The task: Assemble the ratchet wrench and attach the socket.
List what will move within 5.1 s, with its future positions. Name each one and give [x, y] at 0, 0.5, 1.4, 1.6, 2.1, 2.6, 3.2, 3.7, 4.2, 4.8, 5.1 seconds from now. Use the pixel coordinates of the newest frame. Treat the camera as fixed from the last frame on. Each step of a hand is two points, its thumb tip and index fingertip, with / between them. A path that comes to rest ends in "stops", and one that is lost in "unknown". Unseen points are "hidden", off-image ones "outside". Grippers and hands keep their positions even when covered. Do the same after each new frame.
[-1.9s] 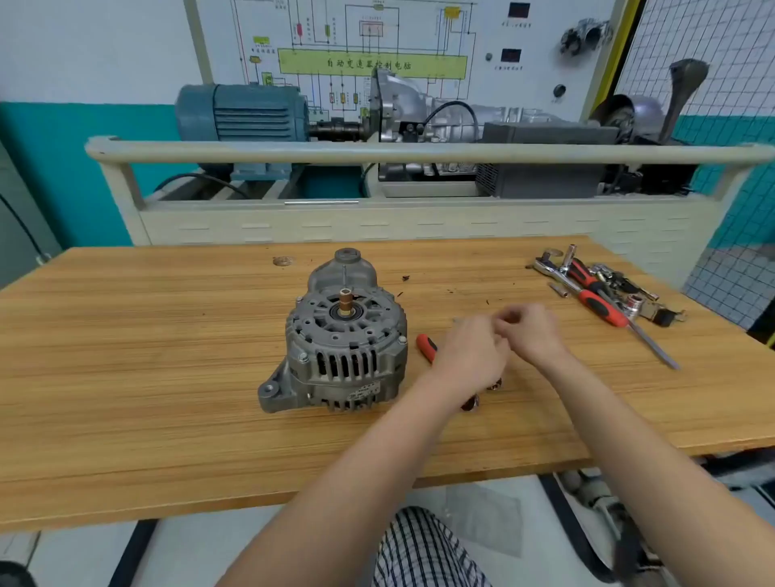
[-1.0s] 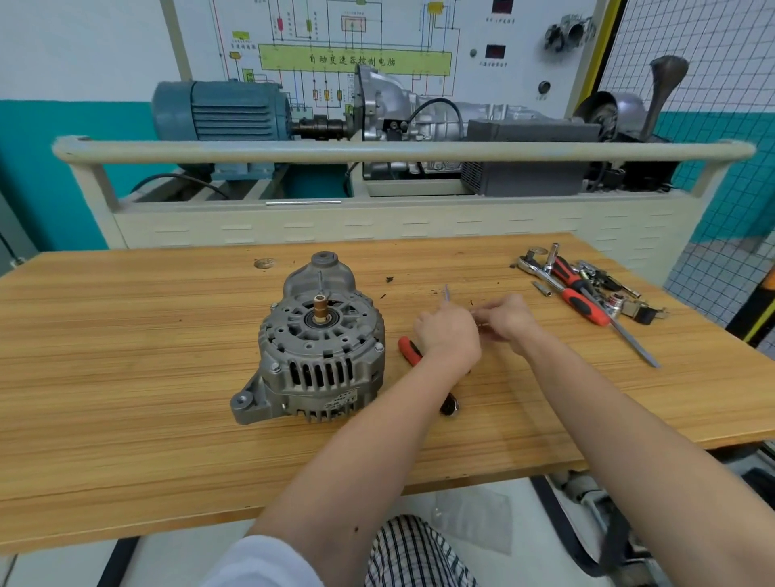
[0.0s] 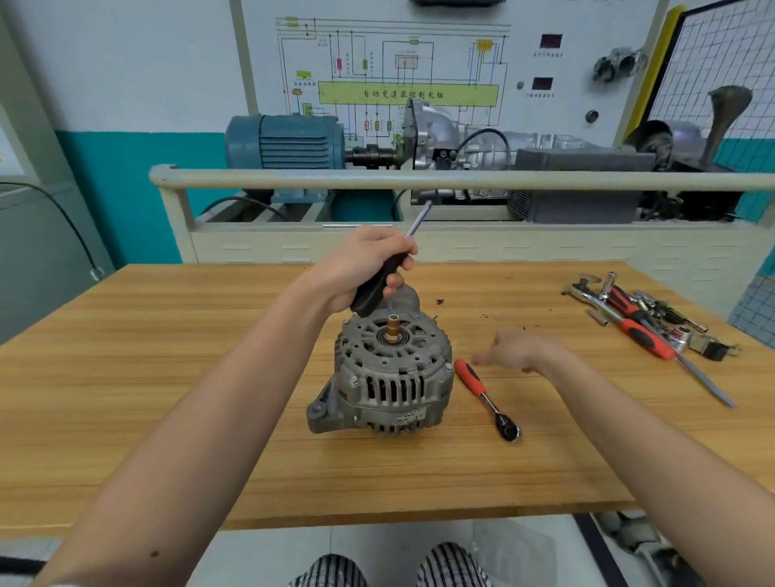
small red-handled ratchet wrench: [484, 396] [481, 394] [438, 201] [420, 216] [375, 243] [415, 262] [415, 262] [412, 255] [448, 248] [313, 149] [201, 182]
black-handled socket driver: [390, 264] [388, 262] [384, 273] [360, 254] [354, 252] [358, 255] [360, 239] [366, 243] [376, 243] [332, 246] [325, 217]
left hand: [413, 242]/[415, 256] [401, 244]/[407, 244] [426, 225]/[417, 259] [409, 227]/[390, 260] [383, 214]/[389, 257] [357, 244]/[390, 228] [379, 225]/[389, 222] [353, 208]/[365, 256] [406, 242]/[369, 267] [364, 204]/[330, 232] [335, 172]/[315, 207]
right hand: [467, 356]/[492, 344] [457, 372]/[467, 377] [472, 169]/[452, 199] [511, 163]/[491, 160] [369, 234]/[382, 270] [389, 231]/[395, 264] [401, 210]/[399, 249] [394, 215]/[397, 253] [415, 185]/[423, 234] [453, 208]/[438, 203] [408, 238]/[392, 222]

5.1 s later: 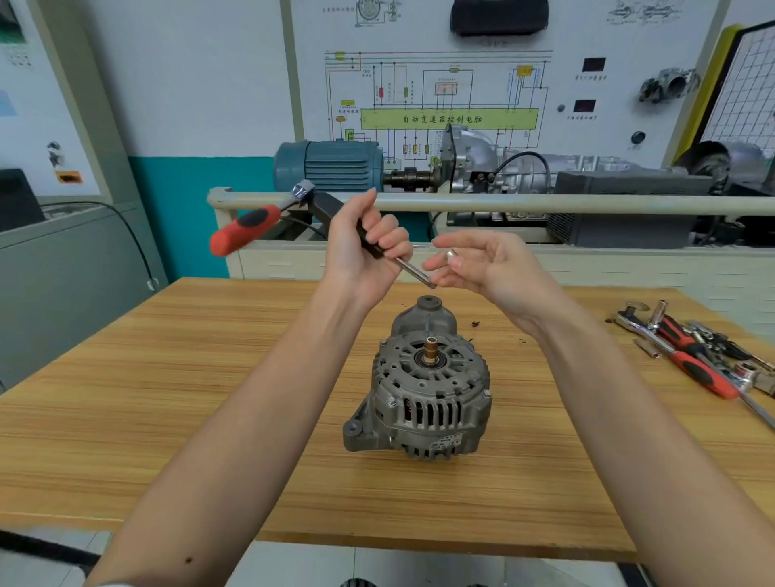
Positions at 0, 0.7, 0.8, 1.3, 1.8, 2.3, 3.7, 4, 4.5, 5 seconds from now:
small red-handled ratchet wrench: [270, 214] [237, 245] [238, 242] [244, 249] [242, 259] [263, 270] [341, 173] [404, 210] [445, 237] [467, 231]
black-handled socket driver: [371, 242] [363, 234] [363, 232] [364, 232] [361, 233] [369, 242] [366, 245] [376, 273] [374, 317] [381, 323]
small chrome socket: [452, 255] [439, 278] [438, 280] [445, 269] [441, 270] [442, 282] [387, 308] [382, 346] [386, 400] [387, 406]
left hand: [381, 199]/[361, 232] [370, 191]/[349, 222] [372, 190]/[351, 222] [375, 194]/[355, 223] [370, 195]/[351, 226] [378, 195]/[367, 243] [387, 205]/[373, 220] [394, 233]/[393, 244] [412, 281]/[375, 296] [433, 292]/[390, 324]
right hand: [448, 262]/[433, 247] [438, 286]/[430, 265] [435, 288]/[429, 264] [449, 263]/[447, 258] [443, 269]/[436, 273] [442, 272]/[434, 281] [435, 182]/[416, 176] [361, 253]/[343, 201] [455, 200]/[443, 231] [489, 191]/[469, 219]

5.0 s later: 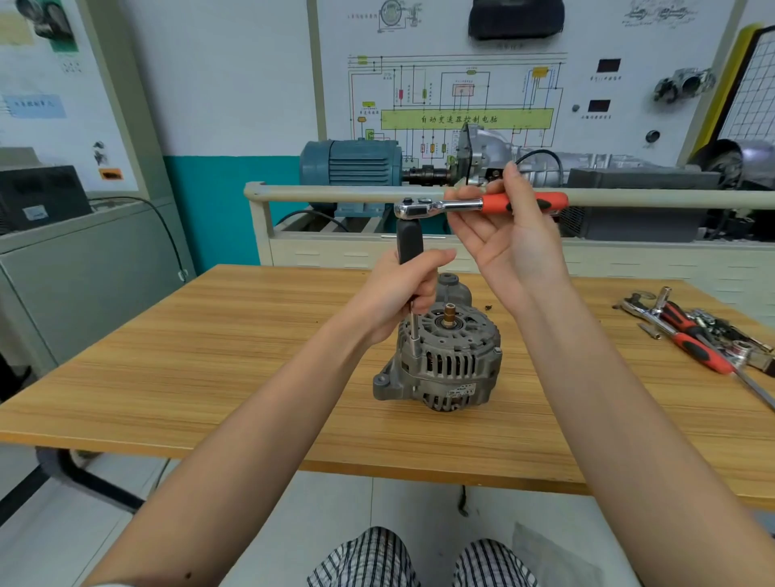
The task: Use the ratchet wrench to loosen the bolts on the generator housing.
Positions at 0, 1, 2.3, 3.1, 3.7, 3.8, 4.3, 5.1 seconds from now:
small red-handled ratchet wrench: [483, 203] [487, 210] [470, 202] [476, 220] [482, 219] [483, 217] [474, 224] [461, 204]
small chrome socket: [415, 347] [413, 346] [414, 343] [399, 336] stops
left hand: [454, 257]/[420, 279] [440, 235]/[419, 249] [456, 245]/[431, 245] [436, 224]/[425, 237] [431, 234]/[417, 239] [433, 235]/[419, 238] [442, 245]/[411, 244] [431, 240]/[419, 240]
right hand: [502, 172]/[485, 193] [429, 211]/[434, 202] [478, 159]/[487, 195] [466, 179]/[468, 199] [423, 307]/[423, 323] [426, 311]/[425, 318] [427, 314]/[418, 318] [457, 191]/[438, 196]

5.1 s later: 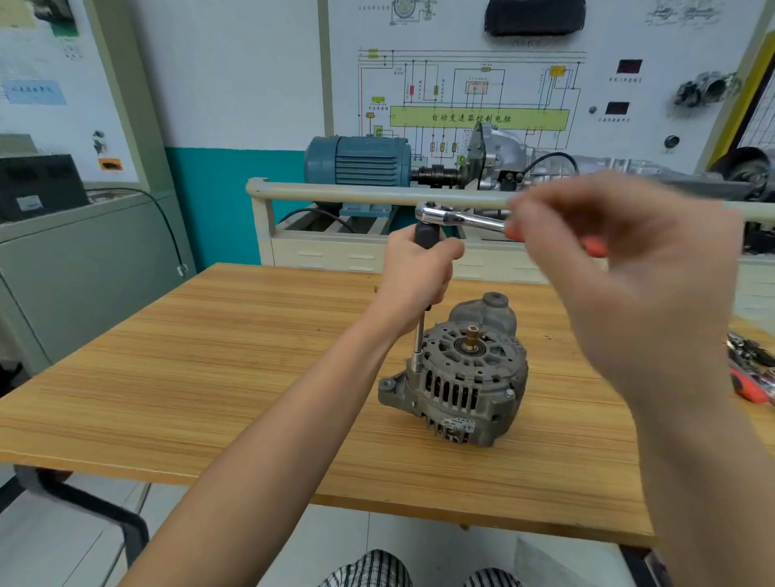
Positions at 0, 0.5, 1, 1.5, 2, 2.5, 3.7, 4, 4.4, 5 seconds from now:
small red-handled ratchet wrench: [510, 226] [500, 228] [501, 220] [509, 223] [491, 211] [492, 207] [494, 217] [485, 211] [502, 208] [513, 213]
black-handled socket driver: [423, 290] [424, 293] [420, 290] [423, 290] [429, 245] [430, 288] [415, 289] [429, 289] [424, 243] [433, 292]
left hand: [452, 254]/[439, 254] [455, 254]/[442, 255] [451, 252]/[431, 253] [449, 243]/[435, 254] [445, 237]/[437, 257] [472, 248]/[458, 255] [462, 263]/[427, 272] [463, 262]/[444, 262] [450, 245]/[435, 255] [482, 264]/[464, 268]
right hand: [505, 210]/[481, 216] [440, 196]/[447, 219] [552, 181]/[524, 198] [450, 335]/[435, 326] [462, 341]/[438, 326] [506, 181]/[491, 186] [530, 164]/[545, 208] [516, 167]/[532, 199] [519, 174]/[501, 186] [564, 162]/[567, 194]

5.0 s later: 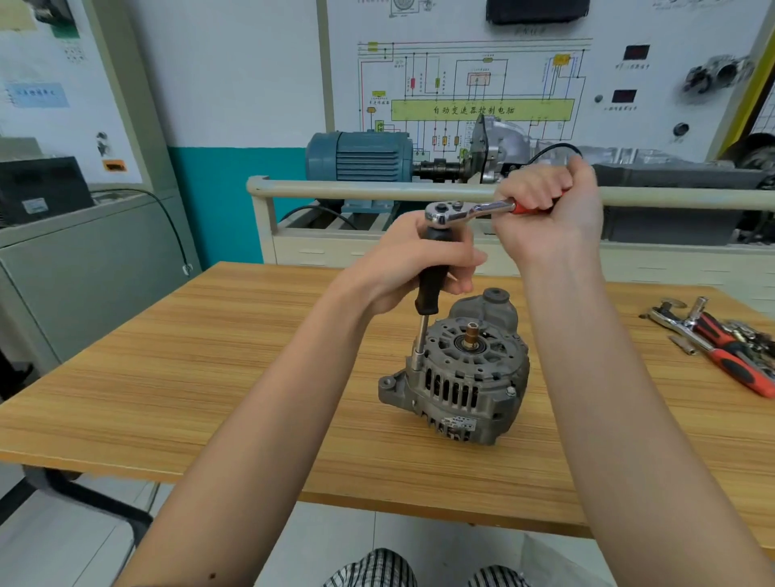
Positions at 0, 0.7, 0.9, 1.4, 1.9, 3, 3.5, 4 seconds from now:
small red-handled ratchet wrench: [511, 207] [497, 213] [484, 203] [512, 219] [498, 216] [489, 207] [507, 208] [506, 206]
black-handled socket driver: [430, 289] [416, 286] [414, 287] [423, 288] [412, 288] [417, 289] [422, 286] [422, 283]
left hand: [480, 260]/[461, 264] [450, 245]/[428, 245] [460, 257]/[431, 263] [459, 252]/[438, 251] [459, 247]/[433, 254] [468, 260]/[447, 260] [464, 244]/[430, 246] [460, 247]/[439, 248]
right hand: [563, 153]/[567, 186] [545, 149]/[531, 208] [520, 161]/[538, 193] [570, 164]/[558, 215] [536, 157]/[529, 221] [525, 155]/[560, 196] [540, 154]/[559, 198] [533, 150]/[549, 205]

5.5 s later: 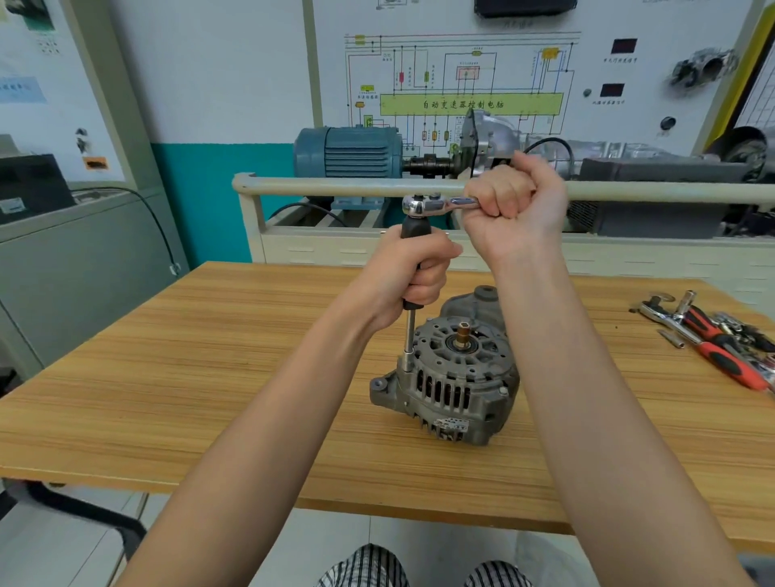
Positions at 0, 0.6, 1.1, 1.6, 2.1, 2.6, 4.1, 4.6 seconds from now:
small red-handled ratchet wrench: [477, 202] [494, 208] [499, 210] [498, 217] [473, 202] [474, 217] [501, 213] [492, 225]
left hand: [459, 255]/[421, 261] [448, 255]/[428, 259] [460, 246]/[433, 248] [451, 246]/[430, 246] [448, 232]/[412, 250] [446, 244]/[434, 247] [452, 242]/[424, 249] [450, 247]/[427, 246]
right hand: [506, 155]/[539, 202] [528, 149]/[547, 210] [531, 167]/[560, 216] [529, 156]/[546, 215] [497, 154]/[534, 201] [485, 151]/[508, 202] [535, 165]/[555, 224] [513, 164]/[532, 203]

